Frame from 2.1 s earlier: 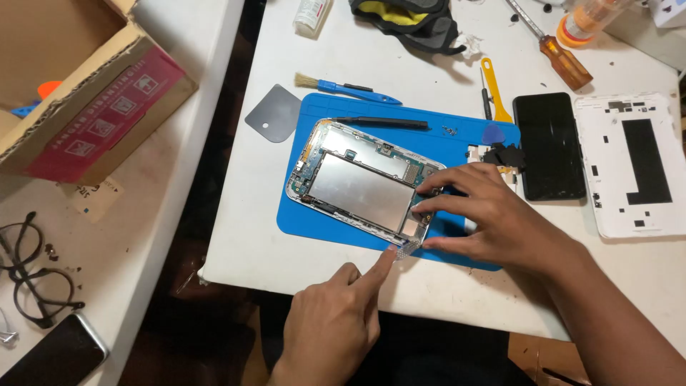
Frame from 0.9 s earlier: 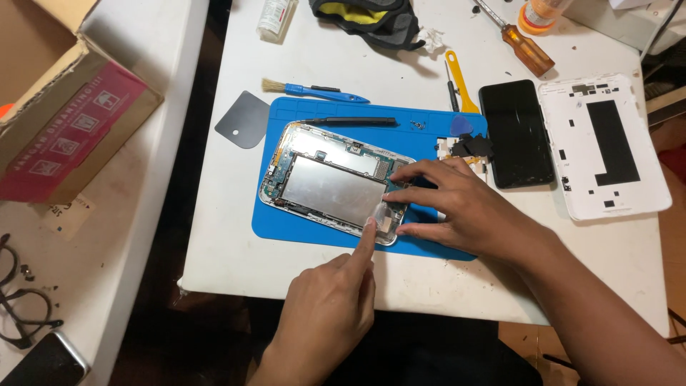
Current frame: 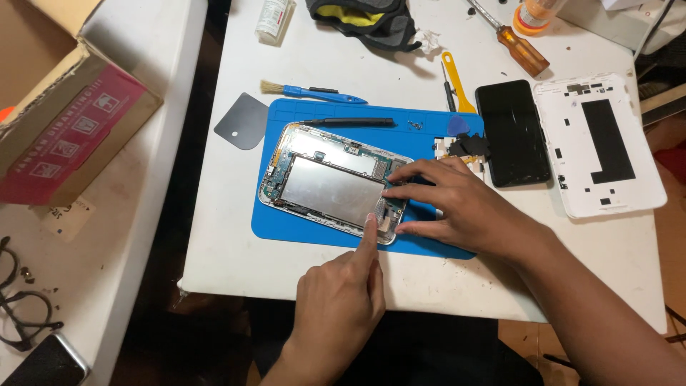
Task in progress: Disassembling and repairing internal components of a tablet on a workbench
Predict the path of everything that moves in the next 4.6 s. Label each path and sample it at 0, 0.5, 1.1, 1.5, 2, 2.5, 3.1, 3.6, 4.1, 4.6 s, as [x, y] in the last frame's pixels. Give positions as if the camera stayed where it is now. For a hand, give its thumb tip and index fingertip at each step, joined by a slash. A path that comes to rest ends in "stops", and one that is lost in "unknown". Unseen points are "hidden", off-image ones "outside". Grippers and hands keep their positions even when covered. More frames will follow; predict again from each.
clear toothbrush with blue handle end: [374, 235] [377, 237] [373, 248] [362, 247] [372, 244] [369, 246] [369, 246] [376, 256] [382, 250] [381, 246]
left hand: [375, 269]/[371, 216] [379, 268]/[376, 218] [369, 280]/[377, 231] [357, 279]/[370, 232] [370, 268]/[385, 217] [358, 280]/[376, 228] [361, 275]/[378, 226] [370, 290]/[385, 231] [362, 283]/[389, 226] [376, 273]/[390, 223]

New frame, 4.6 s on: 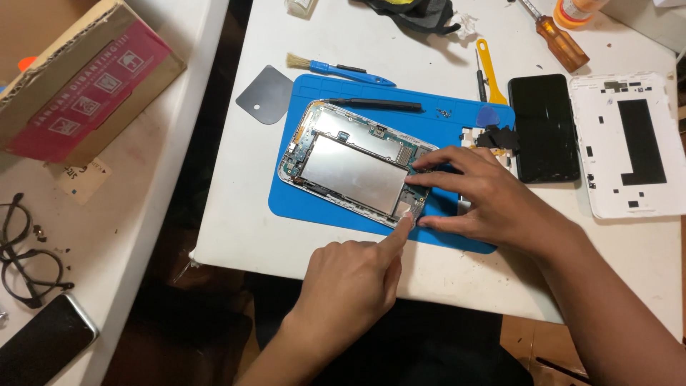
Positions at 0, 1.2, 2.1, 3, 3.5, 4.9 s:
clear toothbrush with blue handle end: [401, 234] [380, 250] [340, 229] [375, 246] [381, 247] [382, 243]
left hand: [394, 261]/[412, 212] [377, 283]/[387, 233] [344, 253]/[348, 207] [374, 276]/[380, 225] [382, 278]/[386, 224] [381, 272]/[385, 222]

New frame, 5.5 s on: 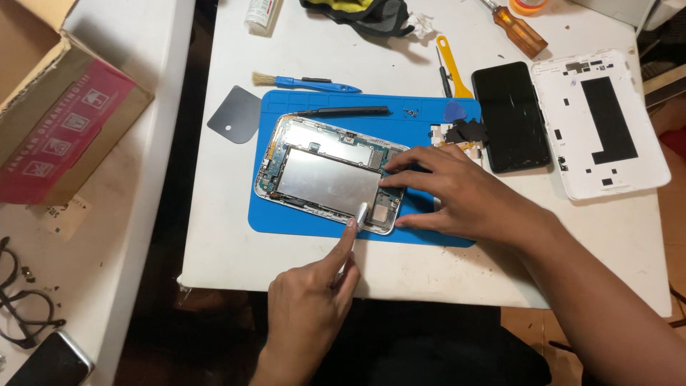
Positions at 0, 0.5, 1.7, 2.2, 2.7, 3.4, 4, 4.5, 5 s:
clear toothbrush with blue handle end: [349, 243] [292, 226] [314, 234] [337, 240] [330, 235] [257, 151] [246, 153] [257, 172] [264, 181]
left hand: [351, 268]/[353, 223] [301, 252]/[297, 209] [322, 253]/[316, 215] [348, 265]/[340, 219] [338, 256]/[329, 212] [292, 177]/[256, 183] [275, 182]/[254, 174] [290, 198]/[263, 189] [299, 206]/[266, 202]
right hand: [400, 225]/[380, 184] [400, 225]/[379, 183] [398, 226]/[377, 184] [399, 225]/[377, 185] [385, 208]/[372, 158] [387, 204]/[386, 131] [387, 201]/[380, 152] [397, 194]/[379, 160] [402, 191]/[382, 170]

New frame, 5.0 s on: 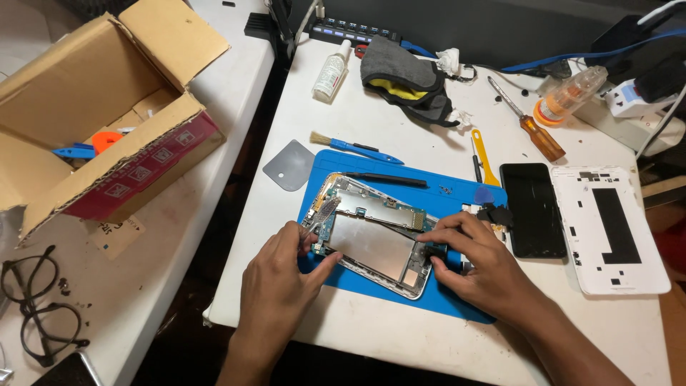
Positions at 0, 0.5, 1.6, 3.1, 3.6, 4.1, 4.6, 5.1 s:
clear toothbrush with blue handle end: [310, 231] [347, 240] [355, 241] [355, 241] [355, 241] [355, 241] [357, 246] [347, 237]
green tablet motherboard with metal shield: [374, 209] [378, 219] [377, 238] stops
left hand: [337, 259]/[308, 250] [342, 255]/[370, 230] [385, 311]/[395, 289] [390, 367]/[371, 371] [392, 359]/[378, 363] outside [337, 256]/[336, 236] [317, 244]/[329, 228]
right hand: [433, 260]/[419, 238] [423, 272]/[426, 266] [397, 339]/[410, 286] unknown

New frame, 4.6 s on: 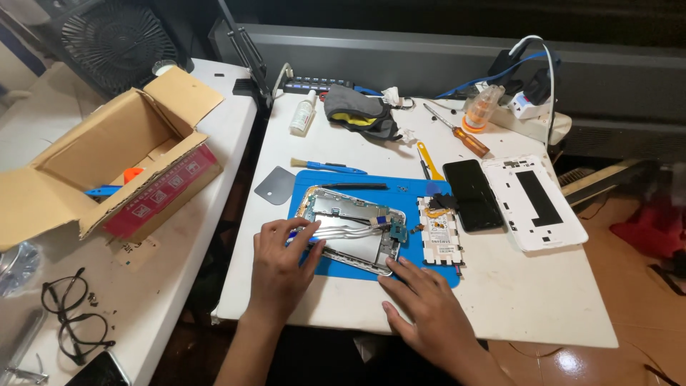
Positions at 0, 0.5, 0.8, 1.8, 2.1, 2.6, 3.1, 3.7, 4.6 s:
clear toothbrush with blue handle end: [337, 232] [329, 229] [311, 215] [290, 216] [292, 239] [292, 256] [311, 260] [284, 268] [287, 289]
opened tablet chassis: [348, 231] [348, 231] [348, 231] [343, 235] [348, 244] [353, 241] [363, 243] stops
left hand: [321, 243]/[318, 225] [305, 238]/[313, 223] [287, 230]/[294, 223] [273, 237]/[278, 226] [276, 261]/[282, 250] [284, 277]/[291, 266] [299, 284]/[307, 273] [276, 284]/[281, 263] [277, 305]/[289, 279]
right hand: [385, 305]/[378, 280] [389, 311]/[381, 275] [383, 302]/[378, 266] [380, 282]/[382, 269] [400, 286]/[395, 271] [394, 284]/[392, 258] [386, 276]/[386, 250] [352, 298]/[357, 267] [357, 294]/[358, 275]

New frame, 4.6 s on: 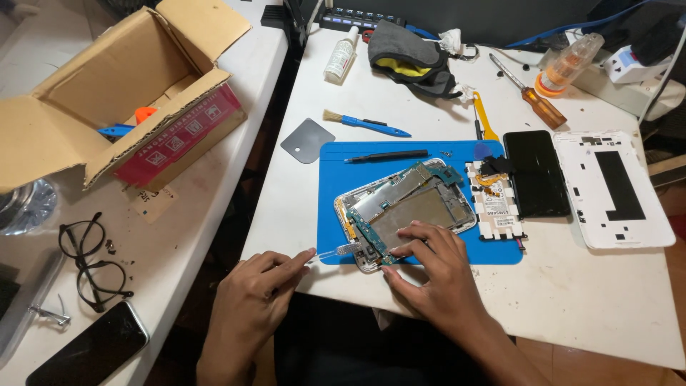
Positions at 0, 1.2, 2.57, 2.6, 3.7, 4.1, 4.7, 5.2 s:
clear toothbrush with blue handle end: [312, 259] [336, 266] [314, 264] [314, 263] [323, 249] stops
left hand: [300, 275]/[315, 250] [326, 286]/[345, 262] [306, 282]/[324, 265] [304, 279]/[323, 261] [313, 266]/[333, 243] [318, 266]/[335, 246] [316, 265]/[334, 244] [322, 263]/[336, 243]
right hand: [388, 272]/[391, 253] [383, 276]/[391, 244] [407, 251]/[412, 256] [405, 252]/[411, 256] [386, 268]/[391, 247] stops

